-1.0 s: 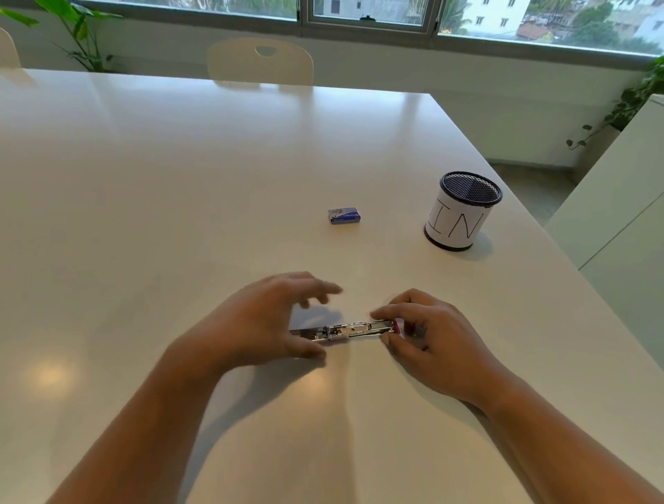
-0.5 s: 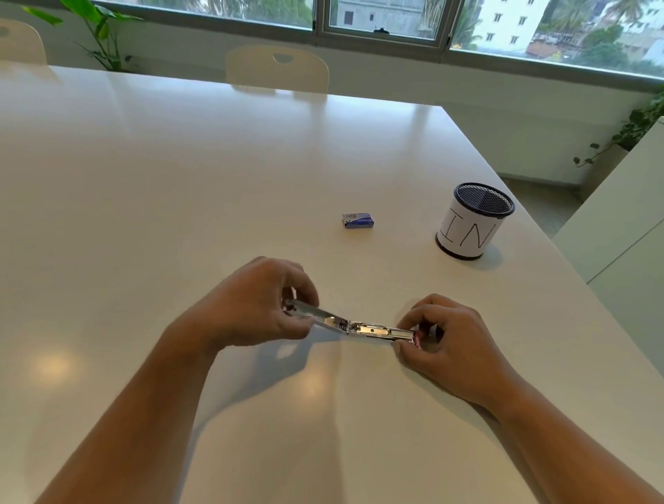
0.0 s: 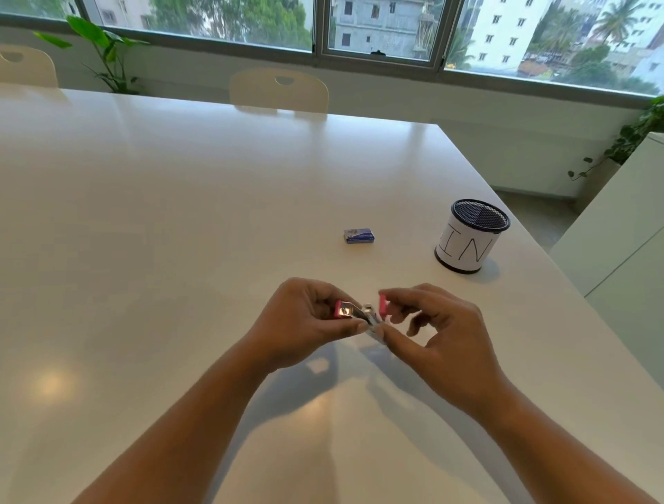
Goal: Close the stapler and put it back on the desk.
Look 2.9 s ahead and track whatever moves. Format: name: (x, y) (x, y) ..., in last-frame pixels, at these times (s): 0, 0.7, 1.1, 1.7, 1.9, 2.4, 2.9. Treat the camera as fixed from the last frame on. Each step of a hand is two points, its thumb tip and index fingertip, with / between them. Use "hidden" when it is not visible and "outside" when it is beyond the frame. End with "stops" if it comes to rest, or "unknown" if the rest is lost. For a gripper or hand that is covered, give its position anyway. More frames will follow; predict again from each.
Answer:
small metal stapler with pink tips: (364, 313) (380, 308) (385, 311) (386, 317) (383, 308) (371, 269) (367, 269)
left hand: (366, 328)/(362, 311) (375, 312)/(364, 320) (371, 327)/(366, 283) (367, 331)/(365, 294) (364, 321)/(357, 280) (354, 277)/(347, 255) (354, 270)/(343, 250)
right hand: (376, 326)/(378, 290) (374, 331)/(381, 279) (383, 323)/(380, 298) (388, 332)/(387, 302) (395, 325)/(390, 297) (392, 276)/(386, 255) (389, 274)/(386, 257)

